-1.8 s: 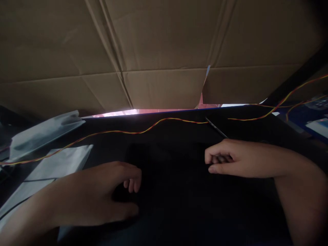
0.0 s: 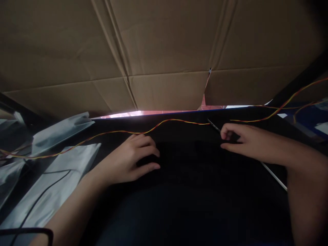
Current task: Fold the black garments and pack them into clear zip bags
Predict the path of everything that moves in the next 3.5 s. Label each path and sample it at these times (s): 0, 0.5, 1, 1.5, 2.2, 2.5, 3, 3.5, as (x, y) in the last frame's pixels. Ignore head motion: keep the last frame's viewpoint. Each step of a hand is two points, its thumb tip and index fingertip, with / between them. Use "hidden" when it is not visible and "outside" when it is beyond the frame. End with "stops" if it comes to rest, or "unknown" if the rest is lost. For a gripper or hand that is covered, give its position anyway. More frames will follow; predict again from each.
black garment: (182, 161) (181, 161) (187, 163) (185, 169) (185, 165) (187, 165) (185, 164) (185, 164)
left hand: (159, 166)/(159, 161) (165, 176)/(173, 165) (164, 174)/(170, 167) (166, 187)/(172, 174) (145, 190)/(158, 162) (152, 184)/(158, 169) (152, 186)/(158, 170) (153, 179)/(160, 166)
right hand: (221, 146)/(225, 144) (199, 133)/(197, 136) (233, 163)/(243, 164) (216, 174)/(209, 180) (225, 180)/(225, 166) (229, 168)/(233, 159) (217, 177)/(209, 166) (216, 166)/(226, 169)

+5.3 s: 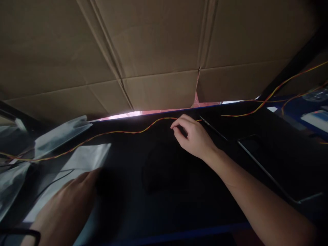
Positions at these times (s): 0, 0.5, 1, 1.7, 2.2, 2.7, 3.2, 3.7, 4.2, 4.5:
black garment: (165, 167) (162, 169) (162, 169) (162, 161) (157, 165) (147, 178) (143, 186) (141, 187) (144, 177) (140, 169)
clear zip bag with barcode label: (72, 178) (144, 157) (126, 151) (115, 161) (121, 164) (125, 165) (126, 158) (132, 171) (132, 170) (128, 164)
left hand: (94, 188)/(106, 178) (143, 151)/(152, 158) (100, 144)/(107, 159) (125, 141)/(116, 157) (136, 152)/(135, 162) (145, 175)/(158, 143) (150, 189)/(168, 150) (151, 184)/(166, 150) (156, 169)/(165, 144) (151, 161)/(156, 136)
right hand: (176, 129)/(172, 130) (159, 150)/(157, 153) (159, 153)/(159, 156) (167, 161)/(152, 149) (156, 172)/(147, 161) (145, 195)/(143, 183) (138, 199)/(127, 195) (140, 201)/(134, 195) (147, 190)/(144, 189) (165, 147)/(159, 138)

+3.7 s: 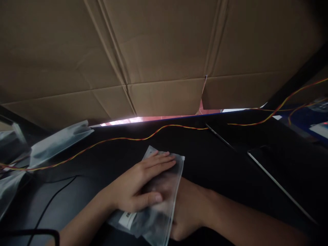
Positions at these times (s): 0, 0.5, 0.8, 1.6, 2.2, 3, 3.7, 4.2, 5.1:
black garment: (149, 205) (153, 193) (152, 183) (153, 195) (147, 204) (148, 198) (98, 193) (60, 199) (60, 199)
clear zip bag with barcode label: (150, 198) (154, 191) (152, 180) (151, 197) (145, 204) (150, 199) (97, 195) (58, 200) (58, 200)
left hand: (163, 204)/(177, 164) (167, 186)/(175, 156) (160, 175)/(165, 146) (169, 203)/(181, 164) (159, 162)/(160, 161) (148, 148)/(142, 160) (119, 238)/(125, 209) unknown
right hand: (148, 224)/(142, 215) (156, 209)/(153, 209) (175, 159)/(169, 149) (176, 166)/(167, 146) (161, 159)/(164, 159) (157, 192)/(175, 188) (170, 163)/(188, 171) (173, 158)/(187, 167) (174, 161)/(172, 141)

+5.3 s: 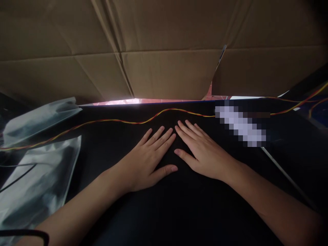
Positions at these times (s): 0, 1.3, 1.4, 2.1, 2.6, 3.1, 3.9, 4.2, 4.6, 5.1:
black garment: (38, 183) (129, 177) (134, 177) (137, 162) (133, 193) (149, 177) (174, 148) (172, 153) (176, 144) (179, 148)
clear zip bag with barcode label: (37, 184) (130, 180) (135, 180) (137, 164) (131, 197) (149, 181) (102, 181) (77, 182) (28, 182) (28, 182)
right hand: (175, 151)/(173, 127) (177, 148)/(174, 129) (177, 148)/(174, 130) (171, 234)/(170, 215) (187, 162)/(182, 163) (178, 172)/(176, 173) (197, 141)/(194, 132) (175, 172)/(174, 144) (206, 139)/(208, 129) (211, 130)/(207, 134)

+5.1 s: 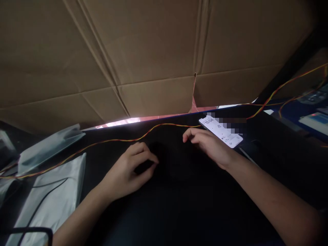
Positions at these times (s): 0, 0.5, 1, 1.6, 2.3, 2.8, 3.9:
black garment: (172, 159) (167, 165) (168, 164) (166, 170) (159, 170) (158, 179) (160, 189)
left hand: (151, 164)/(158, 163) (154, 181)/(159, 179) (140, 166)/(138, 163) (146, 203)/(140, 187) (146, 170)/(147, 158) (130, 156)/(135, 156) (154, 168)/(156, 150)
right hand: (189, 140)/(186, 144) (189, 151)/(175, 141) (208, 148)/(204, 156) (196, 179)/(199, 187) (175, 166)/(164, 157) (176, 164)/(169, 154) (169, 171)/(162, 149)

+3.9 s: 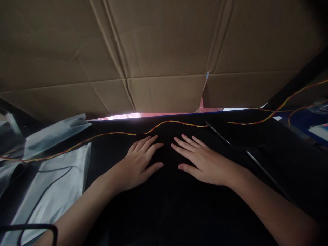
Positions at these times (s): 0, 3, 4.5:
black garment: (167, 184) (188, 172) (161, 172)
left hand: (161, 164)/(163, 146) (162, 174)/(161, 171) (147, 143)/(147, 149)

